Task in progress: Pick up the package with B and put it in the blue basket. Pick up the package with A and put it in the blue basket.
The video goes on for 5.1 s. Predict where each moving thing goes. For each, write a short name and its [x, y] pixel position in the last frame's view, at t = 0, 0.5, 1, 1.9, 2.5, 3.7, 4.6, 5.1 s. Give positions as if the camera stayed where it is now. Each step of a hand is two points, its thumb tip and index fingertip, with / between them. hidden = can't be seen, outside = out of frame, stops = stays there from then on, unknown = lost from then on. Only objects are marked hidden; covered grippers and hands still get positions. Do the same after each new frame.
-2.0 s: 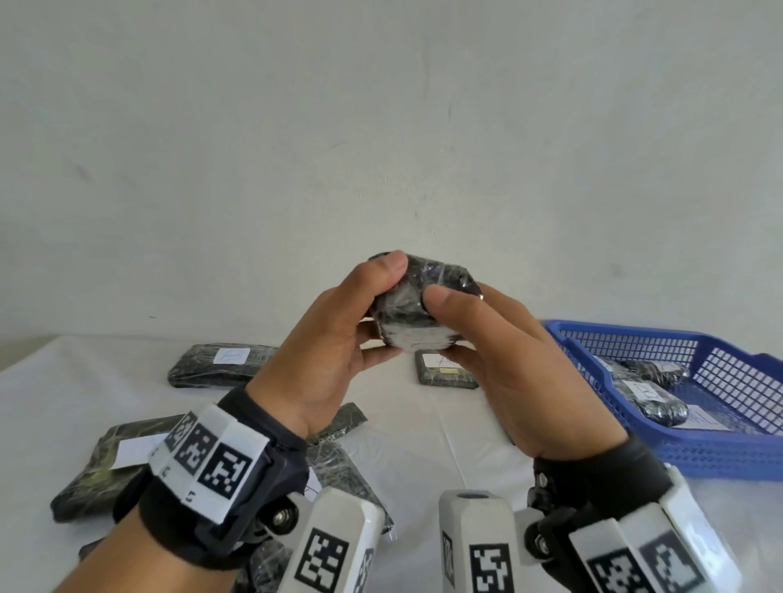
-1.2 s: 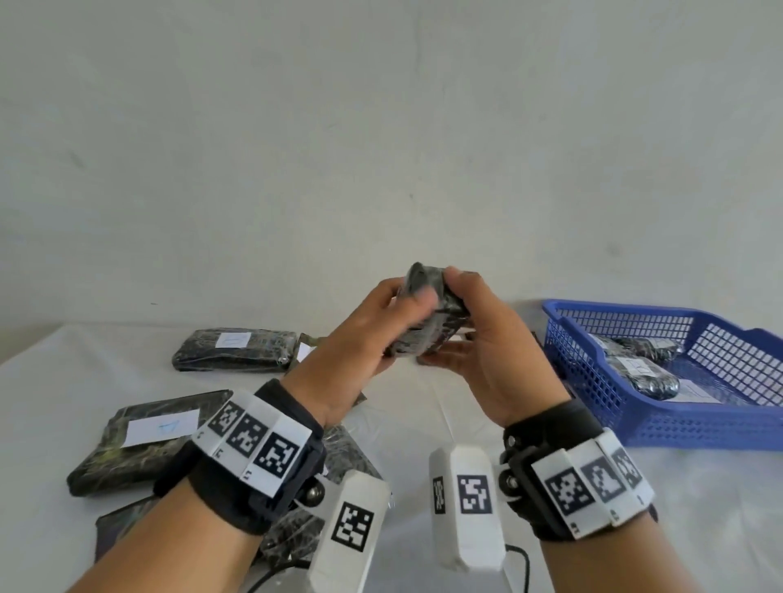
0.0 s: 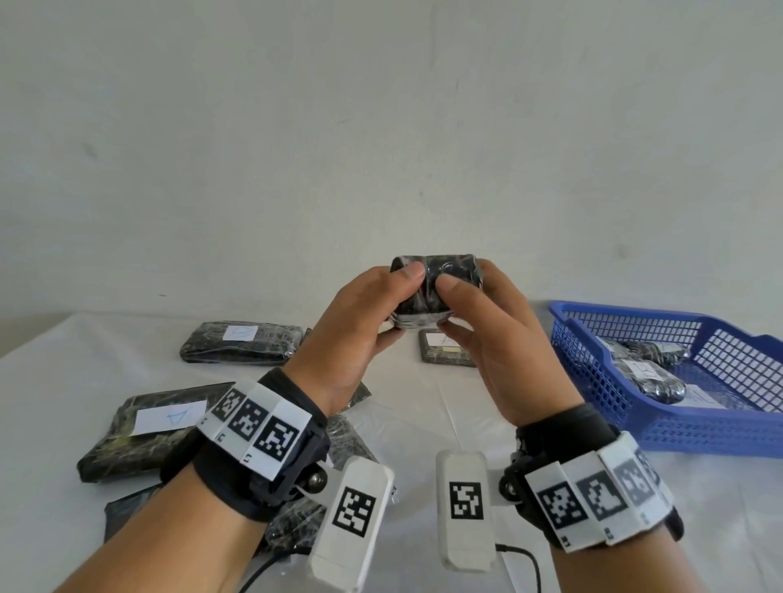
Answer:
small thick dark package labeled B: [433, 289] [453, 309] [454, 359] [428, 367] [458, 371] stops
square dark wrapped package labeled A: [343, 450] [343, 450] [343, 450] [343, 450] [316, 454] [544, 62] [467, 171] [487, 159]
left hand: [423, 271]/[434, 281] [428, 314]/[429, 272] [437, 380]/[417, 341] [391, 352]/[362, 352] [313, 391]/[294, 394] outside/[466, 49] [350, 32]/[433, 130] [438, 52]/[433, 134]
right hand: [436, 285]/[429, 273] [449, 354]/[466, 245] [483, 389]/[487, 360] [425, 357]/[436, 358] [326, 439]/[353, 411] outside/[515, 95] outside/[512, 156] [495, 53]/[523, 158]

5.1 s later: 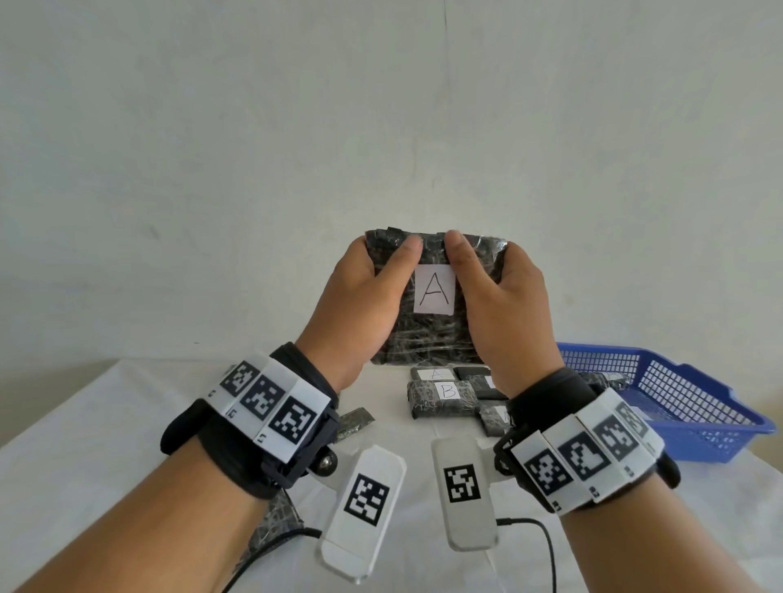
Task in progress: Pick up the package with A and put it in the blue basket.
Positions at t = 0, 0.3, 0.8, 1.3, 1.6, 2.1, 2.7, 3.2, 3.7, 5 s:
square dark wrapped package labeled A: [434, 296] [434, 294] [435, 279] [440, 273] [435, 271] [440, 264] [439, 264] [437, 275] [431, 281] [445, 300]
left hand: [417, 231]/[416, 253] [407, 248]/[419, 264] [399, 244]/[400, 232] [427, 258]/[379, 198] [407, 272]/[381, 210] [393, 268]/[369, 211] [405, 285]/[367, 214] [409, 300]/[413, 240] [408, 305]/[416, 269] [417, 253]/[415, 294]
right hand: [443, 230]/[462, 271] [442, 251]/[473, 270] [486, 250]/[483, 241] [446, 254]/[506, 220] [456, 255]/[503, 225] [467, 263]/[484, 240] [434, 290]/[480, 231] [481, 300]/[470, 255] [432, 308]/[459, 247] [465, 273]/[468, 287]

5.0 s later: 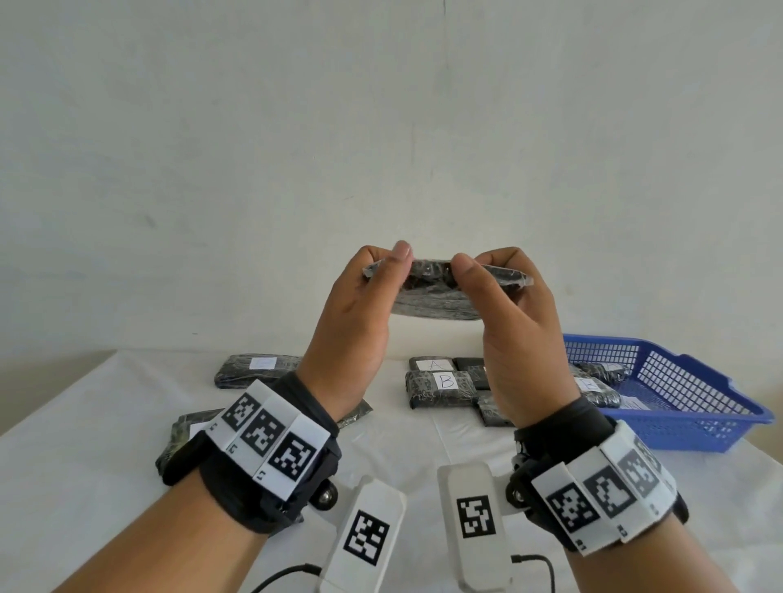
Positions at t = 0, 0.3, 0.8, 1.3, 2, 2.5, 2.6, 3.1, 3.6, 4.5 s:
square dark wrapped package labeled A: [440, 287] [442, 285] [439, 294] [440, 299] [437, 314] [435, 312] [430, 311] [441, 288] [440, 278] [434, 272]
left hand: [411, 238]/[410, 281] [376, 215]/[401, 231] [428, 238]/[415, 280] [409, 232]/[423, 268] [413, 240]/[419, 275] [403, 255]/[418, 273] [397, 255]/[417, 271] [407, 261]/[402, 221] [414, 267]/[398, 213] [409, 266]/[376, 205]
right hand: [461, 258]/[464, 273] [502, 231]/[459, 256] [464, 251]/[458, 279] [457, 251]/[462, 273] [463, 243]/[471, 286] [435, 254]/[468, 282] [439, 256]/[466, 285] [493, 250]/[503, 254] [453, 244]/[497, 241] [484, 258]/[506, 226]

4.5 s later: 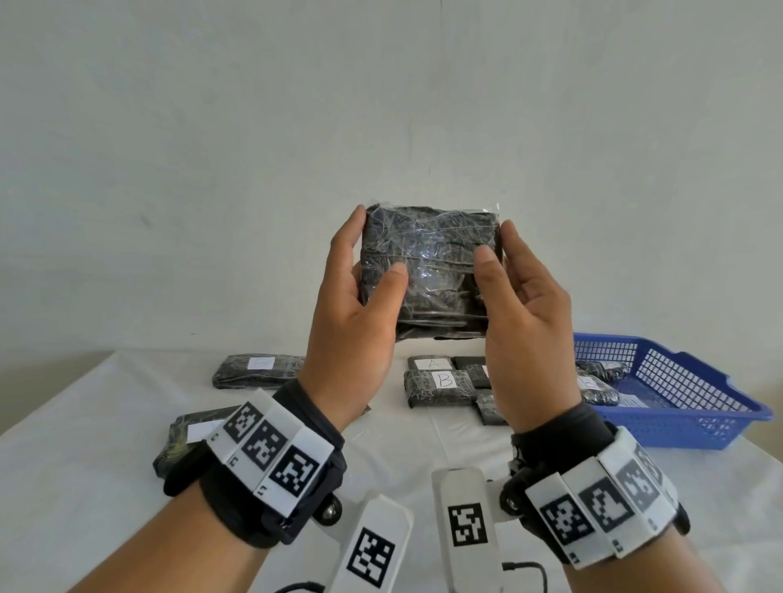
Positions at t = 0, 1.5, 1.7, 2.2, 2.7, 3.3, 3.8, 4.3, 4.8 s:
square dark wrapped package labeled A: [431, 270] [428, 267] [426, 264] [429, 266] [445, 288] [442, 288] [433, 289] [439, 289] [418, 298]
left hand: [405, 264]/[372, 203] [402, 278]/[351, 214] [402, 272]/[347, 207] [399, 287]/[402, 247] [431, 268]/[426, 239] [442, 235]/[420, 271] [368, 221]/[422, 266] [421, 235]/[412, 266] [397, 253]/[415, 273]
right hand: [481, 256]/[504, 224] [435, 274]/[474, 226] [421, 280]/[478, 219] [445, 279]/[485, 216] [510, 223]/[481, 286] [450, 248]/[474, 266] [509, 233]/[485, 276] [463, 235]/[473, 266] [409, 309]/[427, 251]

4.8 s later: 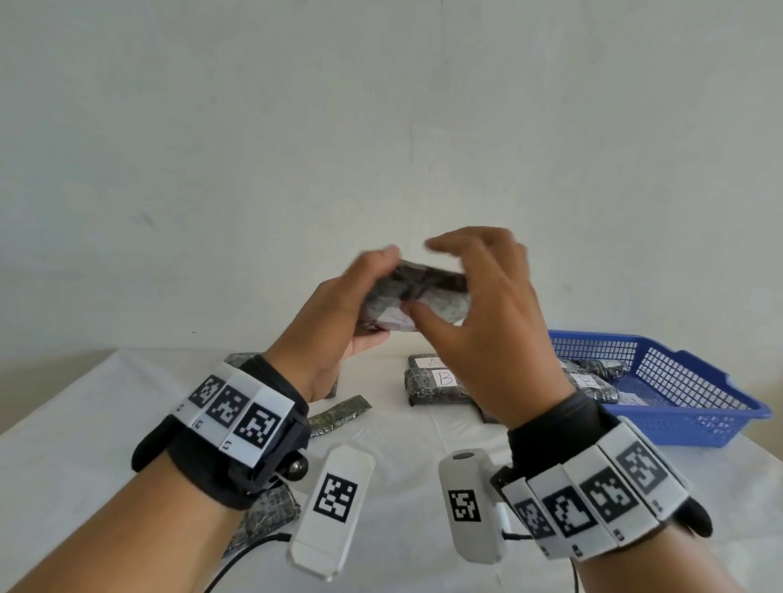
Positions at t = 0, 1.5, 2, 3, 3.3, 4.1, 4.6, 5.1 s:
square dark wrapped package labeled A: [418, 296] [438, 287] [432, 290] [439, 288] [440, 289] [428, 304] [422, 333] [437, 419]
thin narrow package labeled B: [336, 416] [336, 416] [336, 416] [336, 416] [336, 416] [336, 416] [336, 416] [347, 403]
left hand: [398, 251]/[416, 271] [398, 239]/[435, 252] [394, 272]/[411, 270] [426, 238]/[425, 259] [385, 237]/[421, 265] [435, 274]/[375, 253] [396, 315]/[404, 313] [415, 397]/[414, 411]
right hand: [410, 307]/[428, 250] [479, 231]/[451, 261] [466, 264]/[484, 230] [462, 250]/[473, 271] [501, 242]/[469, 263] [420, 312]/[423, 278] [421, 390]/[424, 306] [413, 428]/[449, 398]

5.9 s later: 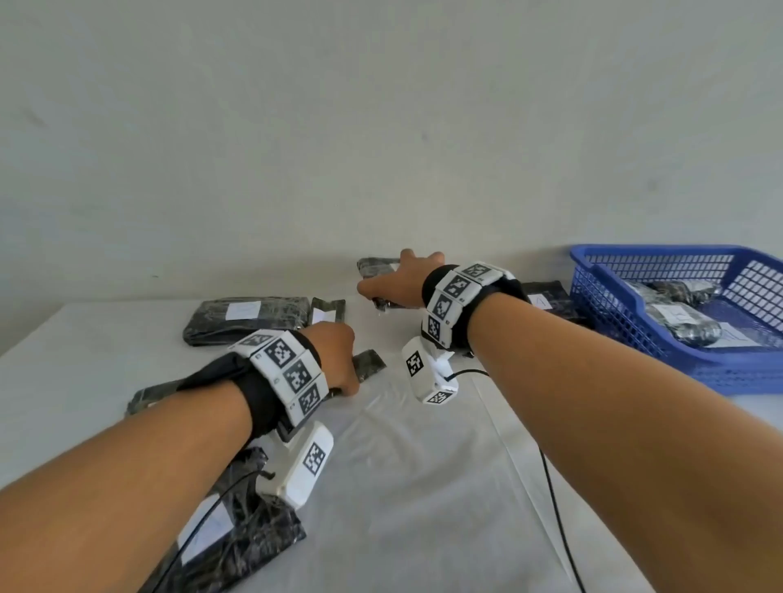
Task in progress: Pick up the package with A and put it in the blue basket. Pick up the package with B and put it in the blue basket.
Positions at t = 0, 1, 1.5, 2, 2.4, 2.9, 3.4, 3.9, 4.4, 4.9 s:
small thick dark package labeled B: hidden [444, 336] [484, 341] stops
square dark wrapped package labeled A: [385, 279] [395, 304] [390, 303] [435, 318] stops
thin narrow package labeled B: [361, 367] [349, 369] [350, 361] [372, 300] [544, 277] [563, 282] [542, 227] [609, 231] [644, 247] [662, 239]
left hand: [347, 386]/[339, 370] [349, 386]/[345, 342] [357, 380]/[355, 339] [405, 284]/[411, 297] [461, 274]/[476, 278] [454, 228]/[459, 247] [431, 230]/[426, 226] [452, 198]/[471, 191] [459, 201]/[487, 202] [460, 207]/[497, 199]
right hand: [358, 287]/[402, 264] [449, 360]/[455, 316] [397, 331]/[387, 302] [441, 257]/[420, 232] [562, 241]/[553, 251] [499, 252]/[489, 277] [519, 237]/[538, 232] [532, 185]/[564, 194] [505, 192]/[566, 194] [506, 196]/[574, 192]

